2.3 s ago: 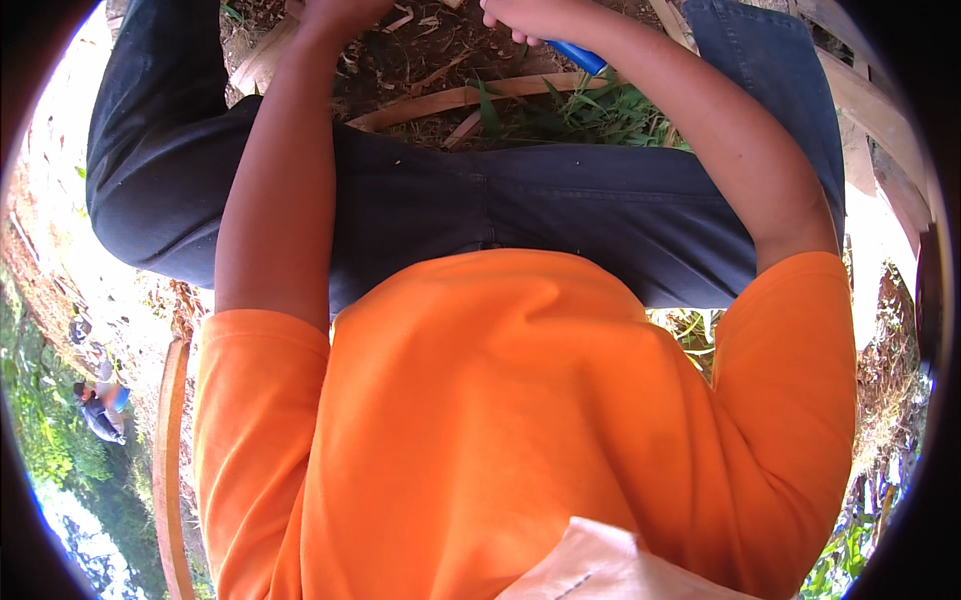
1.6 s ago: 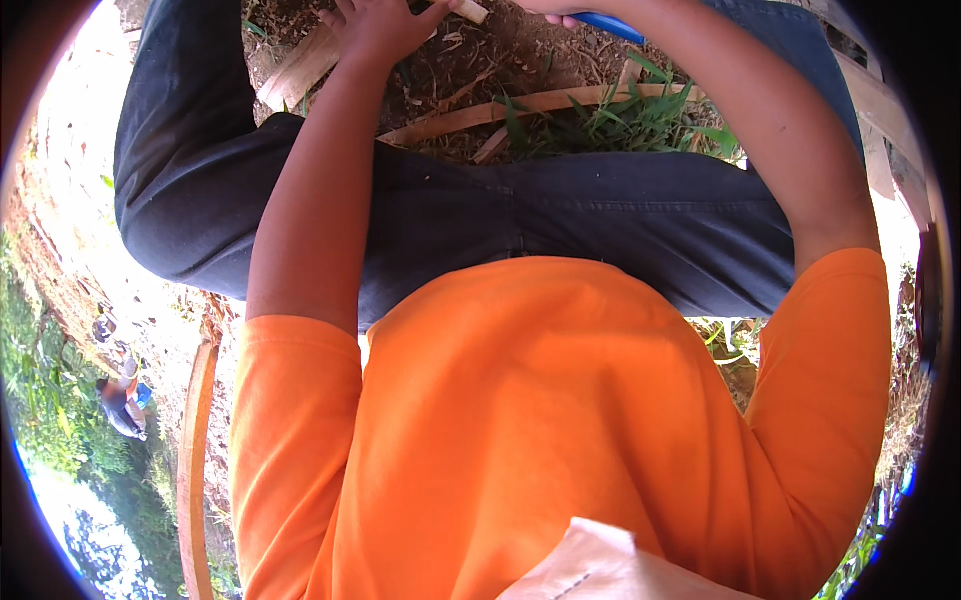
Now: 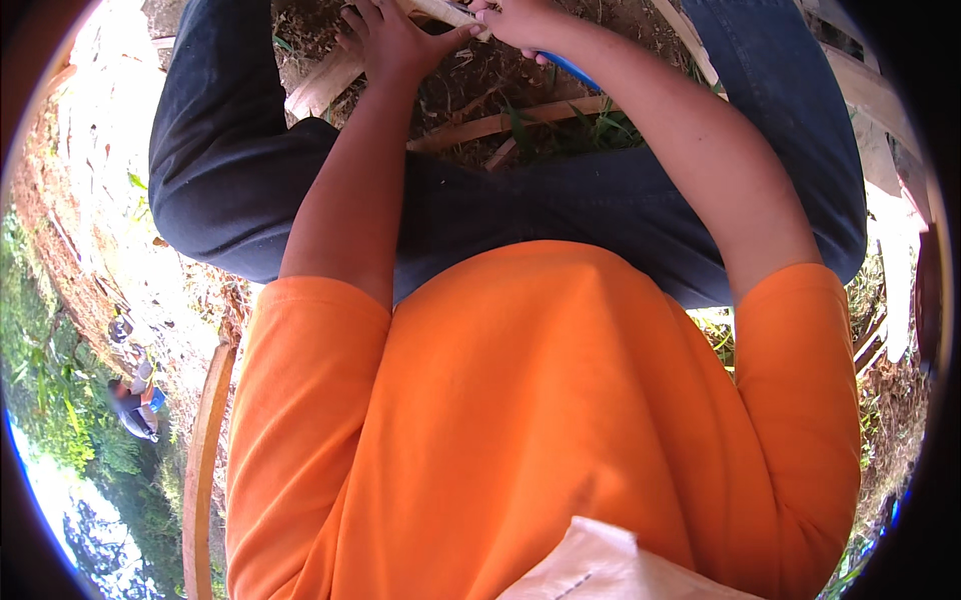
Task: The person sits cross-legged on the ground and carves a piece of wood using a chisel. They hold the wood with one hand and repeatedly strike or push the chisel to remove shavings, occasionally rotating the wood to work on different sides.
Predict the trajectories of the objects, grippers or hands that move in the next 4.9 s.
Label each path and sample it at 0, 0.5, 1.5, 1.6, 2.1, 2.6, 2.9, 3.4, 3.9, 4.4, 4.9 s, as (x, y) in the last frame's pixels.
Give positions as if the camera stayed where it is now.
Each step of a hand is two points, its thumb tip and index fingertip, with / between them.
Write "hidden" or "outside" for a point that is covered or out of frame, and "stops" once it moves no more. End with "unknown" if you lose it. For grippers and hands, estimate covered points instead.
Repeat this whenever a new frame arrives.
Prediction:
blue-handled chisel: (547, 55) (555, 44) (553, 30) (543, 31) (524, 9) (560, 41) (563, 40) (543, 71) (556, 48) (541, 71) (563, 51)
left hand: (476, 30)/outside (478, 25)/outside (476, 30)/outside (470, 33)/outside (478, 33)/outside (465, 45)/outside (461, 43)/outside (460, 40)/outside (461, 35)/outside (459, 29)/outside (455, 30)/outside
right hand: (482, 7)/(476, 10) (484, 5)/(472, 8) (478, 1)/(475, 11) (472, 1)/(472, 13) outside (503, 18)/(492, 17) (497, 14)/(487, 16) (487, 20)/(479, 20) (491, 14)/(486, 19) (476, 21)/(473, 16) (492, 14)/(485, 21)

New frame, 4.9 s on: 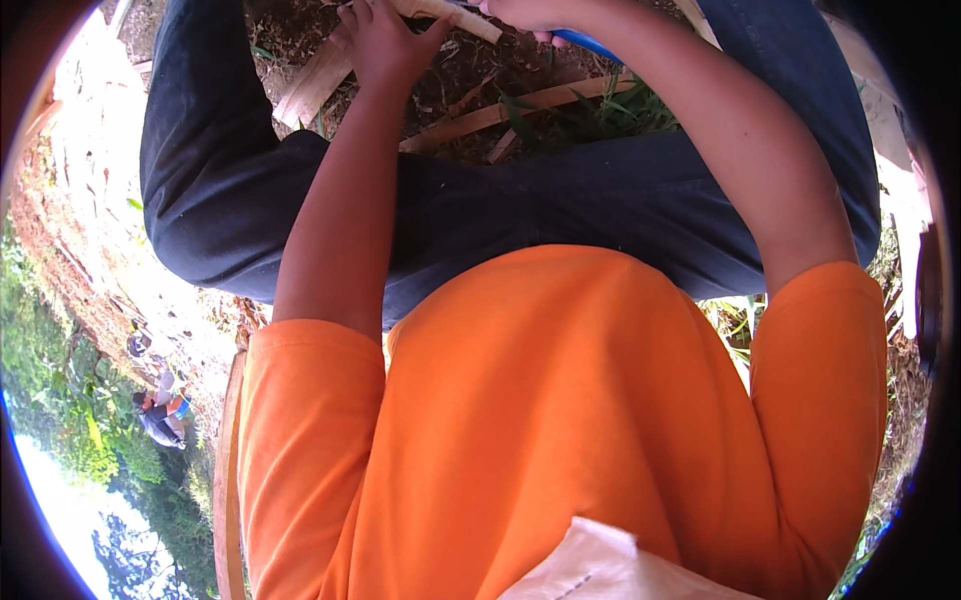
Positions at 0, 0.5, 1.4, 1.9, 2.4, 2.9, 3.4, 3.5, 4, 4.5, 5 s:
blue-handled chisel: (559, 33) (531, 62) (546, 55) (562, 19) (544, 57) (556, 44) (561, 34) (561, 18) (507, 41) (500, 35) (552, 41)
small carved wood piece: (441, 11) (426, 3) (431, 5) (437, 10) (427, 8) (433, 9) (429, 7) (429, 7) (421, 2) (420, 3) (430, 2)
right hand: (481, 0)/(474, 7) (464, 2)/(460, 3) (478, 6)/(477, 17) (484, 0)/(477, 6) (474, 3)/(469, 10) (479, 4)/(472, 6) (480, 1)/outside outside (469, 16)/(465, 8) (468, 9)/(461, 6) (483, 10)/(474, 1)

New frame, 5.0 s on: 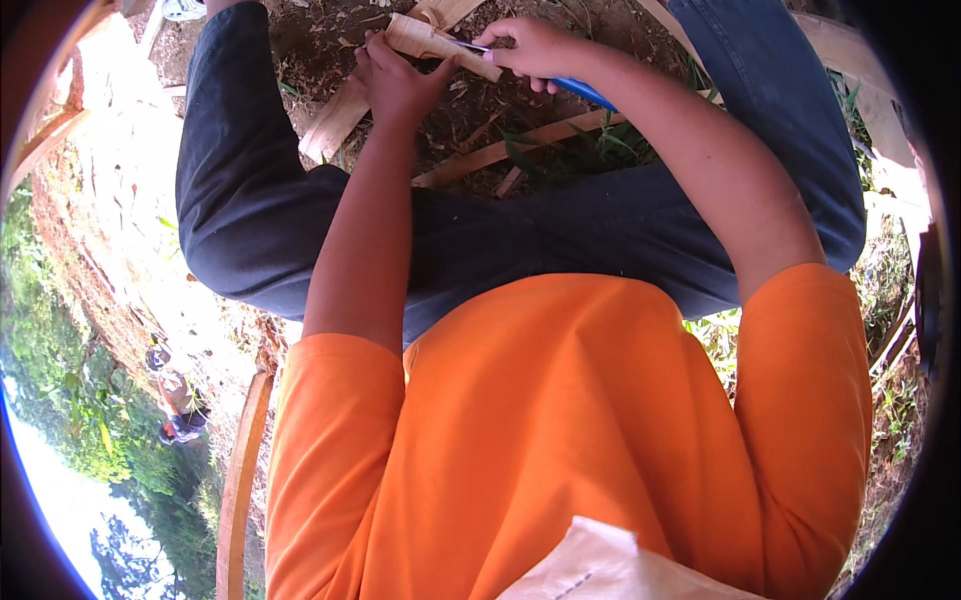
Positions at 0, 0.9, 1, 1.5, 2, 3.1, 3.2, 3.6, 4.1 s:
blue-handled chisel: (551, 78) (562, 92) (554, 102) (560, 93) (541, 96) (548, 112) (543, 108) (526, 39) outside
long wide wooden plank: (347, 108) (347, 108) (347, 108) (347, 108) (347, 108) (347, 108) (347, 108) (347, 108) outside
left hand: (458, 63)/(377, 32) (472, 80)/(374, 34) (471, 82)/(372, 34) (473, 83)/(368, 37) (470, 79)/(370, 33) (465, 81)/(369, 36) (465, 80)/(365, 37) (454, 70)/(366, 28) (459, 57)/(366, 20)
right hand: (486, 52)/(478, 43) (494, 58)/(488, 58) (486, 63)/(481, 57) (490, 58)/(488, 63) (478, 50)/(472, 54) (488, 66)/(482, 64) (480, 74)/(476, 60) outside outside

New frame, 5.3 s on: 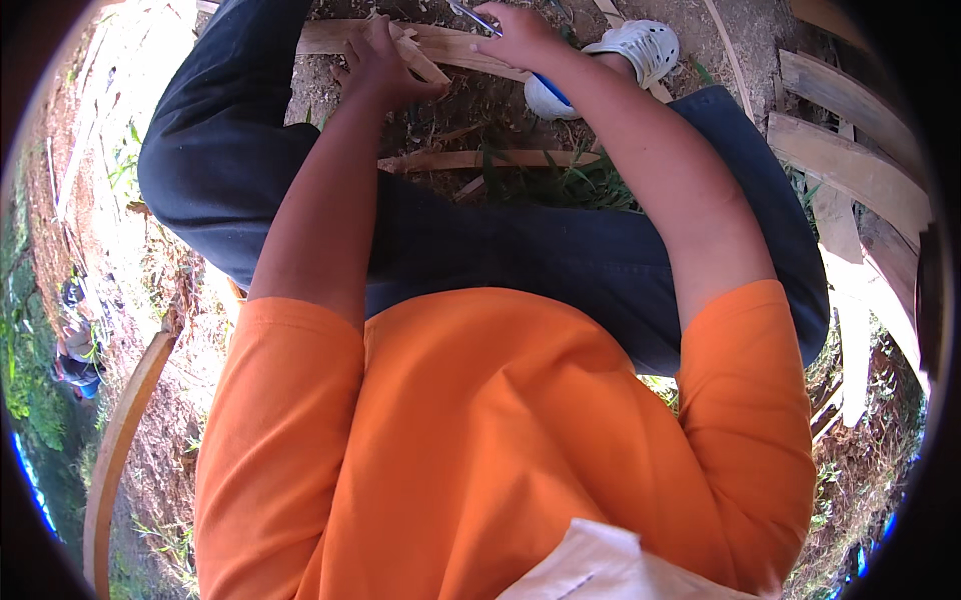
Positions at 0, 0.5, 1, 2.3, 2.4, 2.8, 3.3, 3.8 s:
blue-handled chisel: (518, 57) (503, 83) (510, 109) (507, 88) (506, 83) (472, 102) (493, 90) (489, 80)
long wide wooden plank: (458, 48) (330, 31) stops
left hand: (440, 83)/(384, 13) (442, 90)/(359, 21) (441, 90)/(364, 23) (445, 85)/(370, 10) (444, 86)/(369, 12) (420, 85)/(359, 20) (445, 88)/(371, 10) (444, 88)/(379, 6)
right hand: (474, 42)/(476, 12) (474, 37)/(464, 29) (470, 63)/(457, 61) (452, 50)/(440, 55) (449, 50)/(438, 55) (434, 51)/(428, 56) (448, 48)/(441, 57) (450, 48)/(444, 55)

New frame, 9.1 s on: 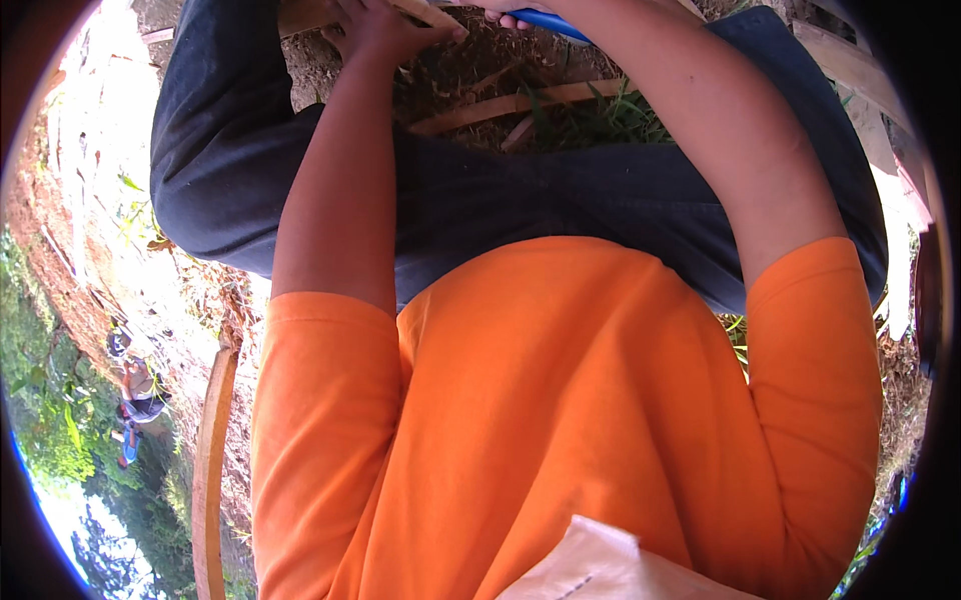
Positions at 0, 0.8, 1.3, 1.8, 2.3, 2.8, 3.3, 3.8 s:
blue-handled chisel: (521, 13) (541, 37) (503, 24) (465, 15) (525, 40) (467, 19) (454, 12) (453, 9)

